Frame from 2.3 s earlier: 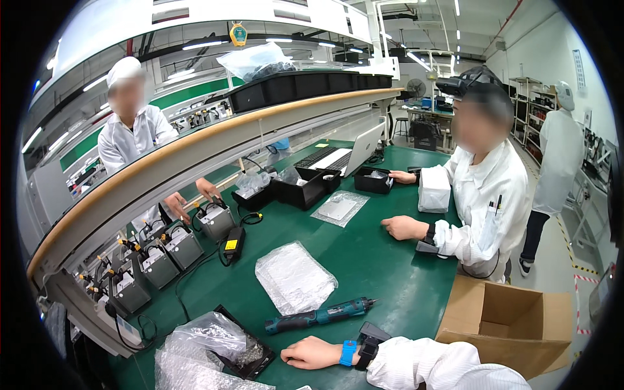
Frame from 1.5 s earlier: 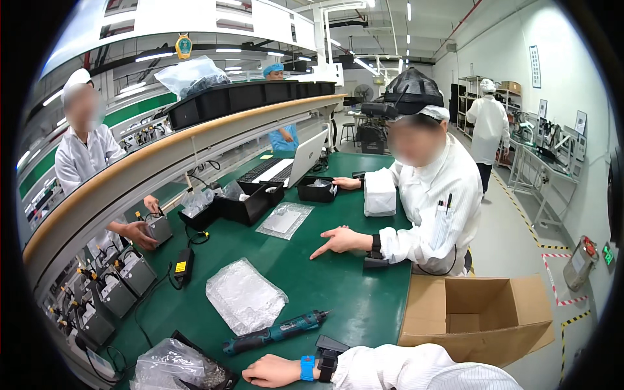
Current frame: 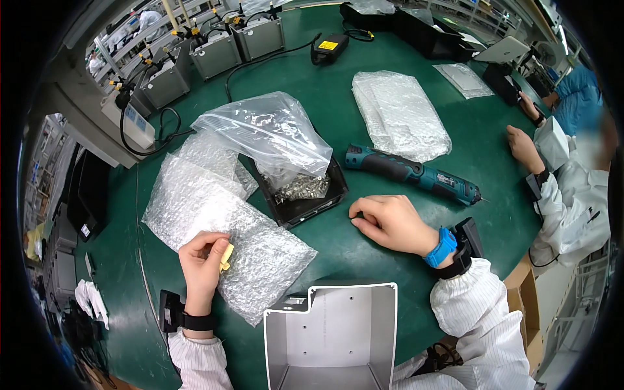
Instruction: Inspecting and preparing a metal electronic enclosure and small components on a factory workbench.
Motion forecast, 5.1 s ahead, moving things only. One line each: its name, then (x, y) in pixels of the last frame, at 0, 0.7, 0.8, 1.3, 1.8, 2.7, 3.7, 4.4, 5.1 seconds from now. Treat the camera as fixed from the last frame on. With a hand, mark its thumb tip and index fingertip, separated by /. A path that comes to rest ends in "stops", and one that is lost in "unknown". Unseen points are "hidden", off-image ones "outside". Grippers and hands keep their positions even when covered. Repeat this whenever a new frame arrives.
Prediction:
gray metal enclosure: (331, 343) (331, 343) (331, 343) (336, 342) (339, 335) (349, 327) stops
right hand: (360, 222)/(362, 216) (382, 339)/(349, 289) (377, 325)/(349, 270) outside (412, 378)/(411, 375) (452, 342)/(359, 268) (433, 336)/(367, 300) stops

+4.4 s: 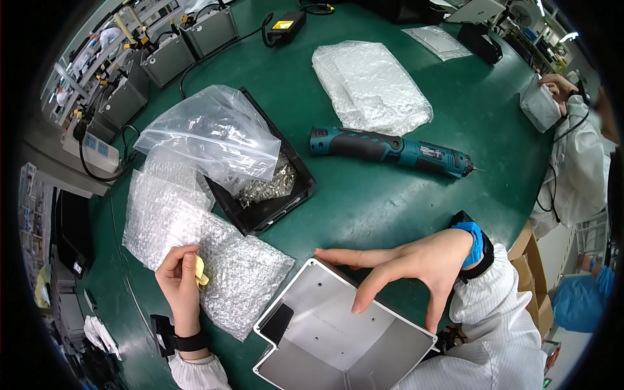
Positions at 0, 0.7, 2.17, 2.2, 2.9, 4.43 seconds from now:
left hand: (192, 252)/(195, 248) (191, 252)/(193, 250) (187, 261)/(193, 267) stops

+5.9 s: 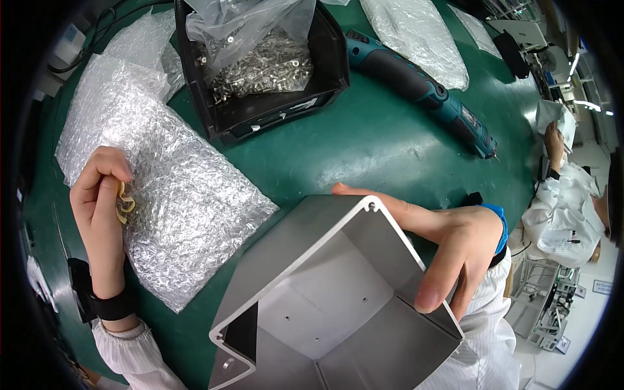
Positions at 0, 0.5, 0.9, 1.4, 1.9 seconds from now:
gray metal enclosure: (330, 307) (337, 309) (328, 322) (341, 311) (350, 339)
small yellow strip: (125, 202) (128, 198) (130, 192) (135, 189) (137, 186)
left hand: (117, 174)/(122, 183) (117, 174)/(124, 180) (120, 171)/(130, 176) (124, 169)/(135, 174) (128, 162)/(135, 164)
right hand: (450, 332)/(427, 326) (460, 332)/(436, 314) outside/(398, 387) (388, 374)/(377, 365) (488, 348)/(514, 336)

